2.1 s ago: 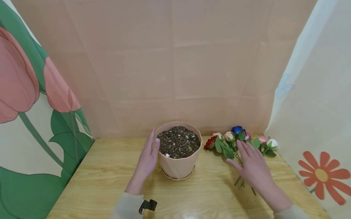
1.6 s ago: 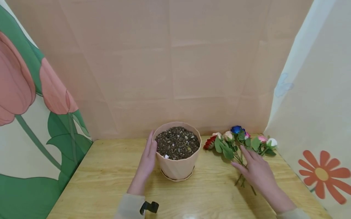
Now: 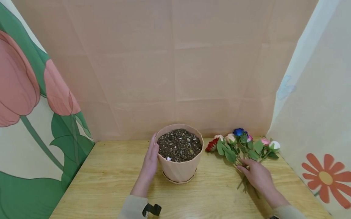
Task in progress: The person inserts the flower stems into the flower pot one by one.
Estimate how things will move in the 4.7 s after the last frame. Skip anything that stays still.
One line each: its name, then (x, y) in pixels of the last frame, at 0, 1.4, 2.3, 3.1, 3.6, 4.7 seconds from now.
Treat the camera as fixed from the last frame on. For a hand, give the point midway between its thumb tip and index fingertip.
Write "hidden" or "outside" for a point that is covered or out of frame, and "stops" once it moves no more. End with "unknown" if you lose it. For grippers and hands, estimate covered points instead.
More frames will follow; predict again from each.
red gerbera flower: (220, 149) (230, 135) (230, 115) (211, 95) (193, 98) (178, 103)
right hand: (245, 164) (242, 156) (234, 132) (214, 114) (198, 115) (183, 117)

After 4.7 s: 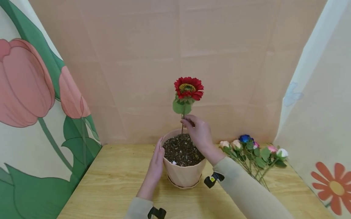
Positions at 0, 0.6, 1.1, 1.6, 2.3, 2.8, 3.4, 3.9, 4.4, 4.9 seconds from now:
right hand: (188, 121) (187, 123) (187, 124) (187, 127) (185, 127) (186, 125) (190, 122) (204, 122) (221, 128) (235, 136)

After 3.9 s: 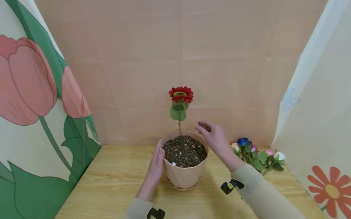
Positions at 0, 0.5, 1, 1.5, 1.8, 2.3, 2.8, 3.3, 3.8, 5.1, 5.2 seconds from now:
peach rose with dark leaves: (232, 157) (232, 157) (232, 157) (232, 157) (232, 157) (232, 157) (232, 157) (232, 157) (232, 157) (231, 150) (230, 148)
right hand: (203, 125) (220, 131) (234, 138) (243, 149) (246, 154) (250, 161) (251, 165) (250, 168) (249, 169) (245, 162) (243, 160)

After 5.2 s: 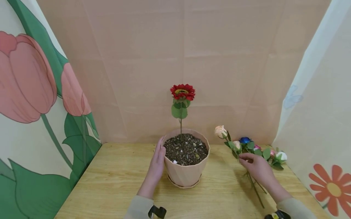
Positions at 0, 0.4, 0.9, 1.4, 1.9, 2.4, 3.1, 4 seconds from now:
peach rose with dark leaves: (232, 147) (230, 139) (232, 120) (231, 102) (217, 97) (203, 102) (198, 102) (196, 109)
right hand: (245, 158) (239, 150) (236, 134) (230, 118) (217, 111) (205, 113) (200, 115) (198, 121)

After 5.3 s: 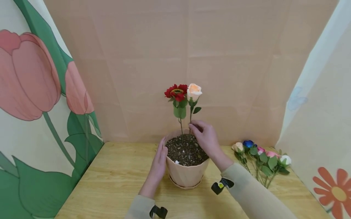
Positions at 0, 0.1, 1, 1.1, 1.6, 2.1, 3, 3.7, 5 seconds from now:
right hand: (195, 125) (195, 125) (194, 125) (195, 125) (196, 125) (196, 124) (196, 125) (195, 125) (214, 125)

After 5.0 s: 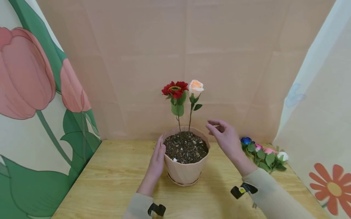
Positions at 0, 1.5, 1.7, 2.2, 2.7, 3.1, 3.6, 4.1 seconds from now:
peach rose with light leaves: (242, 158) (242, 158) (242, 158) (242, 158) (242, 158) (242, 159) (241, 158) (239, 151)
right hand: (214, 123) (253, 159) (254, 163) (254, 167) (254, 169) (254, 171) (254, 172) (252, 166)

